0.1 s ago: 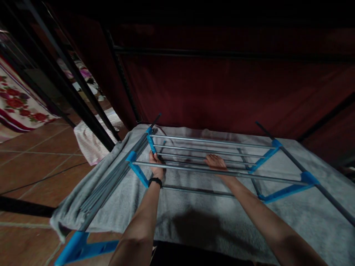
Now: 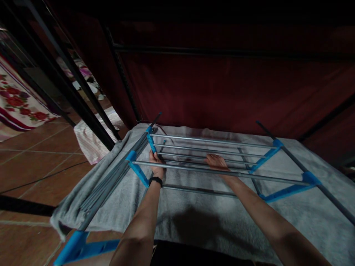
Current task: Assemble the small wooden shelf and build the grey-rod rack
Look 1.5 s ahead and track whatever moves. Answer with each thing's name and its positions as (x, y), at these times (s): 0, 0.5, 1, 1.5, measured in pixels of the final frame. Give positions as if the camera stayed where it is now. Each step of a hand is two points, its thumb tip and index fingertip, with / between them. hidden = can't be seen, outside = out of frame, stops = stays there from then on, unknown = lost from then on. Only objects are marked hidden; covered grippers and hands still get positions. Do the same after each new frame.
left hand: (155, 153)/(155, 150) (155, 154)/(156, 151) (154, 151)/(152, 146) (152, 144)/(153, 141)
right hand: (205, 160)/(207, 161) (205, 160)/(206, 162) (213, 160)/(208, 154) (209, 153)/(211, 153)

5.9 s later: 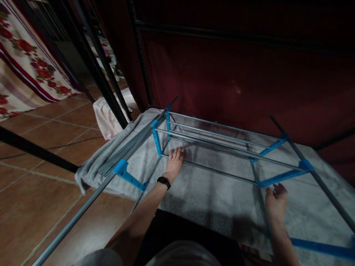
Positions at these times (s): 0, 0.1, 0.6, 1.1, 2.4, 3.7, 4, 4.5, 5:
left hand: (179, 160)/(183, 154) (180, 161)/(184, 155) (180, 163)/(188, 156) (166, 160)/(166, 157) (162, 152)/(163, 154) stops
right hand: (267, 188)/(272, 184) (264, 185)/(268, 183) (263, 183)/(263, 182) (263, 181)/(262, 179) (261, 178)/(261, 177) (261, 181)/(263, 180) stops

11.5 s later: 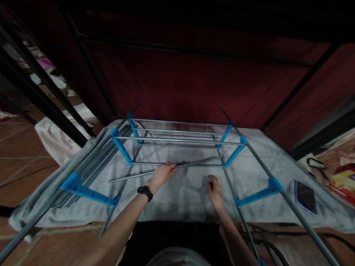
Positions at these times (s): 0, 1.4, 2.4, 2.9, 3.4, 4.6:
grey metal rod: (166, 168) (176, 168) (174, 160) (174, 157) (179, 158) (175, 165)
left hand: (176, 169)/(176, 167) (183, 168)/(183, 166) (184, 161)/(183, 161) (184, 159)/(184, 160) (181, 161)/(184, 160) (132, 166)/(128, 164)

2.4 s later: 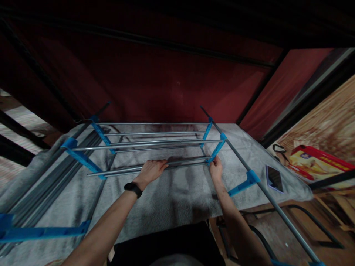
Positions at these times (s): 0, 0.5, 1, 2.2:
left hand: (167, 165)/(167, 165) (167, 163)/(167, 165) (164, 166)/(167, 164) (104, 181)/(98, 179)
right hand: (211, 162)/(211, 155) (211, 163)/(211, 155) (209, 168)/(213, 159) (118, 177)/(108, 174)

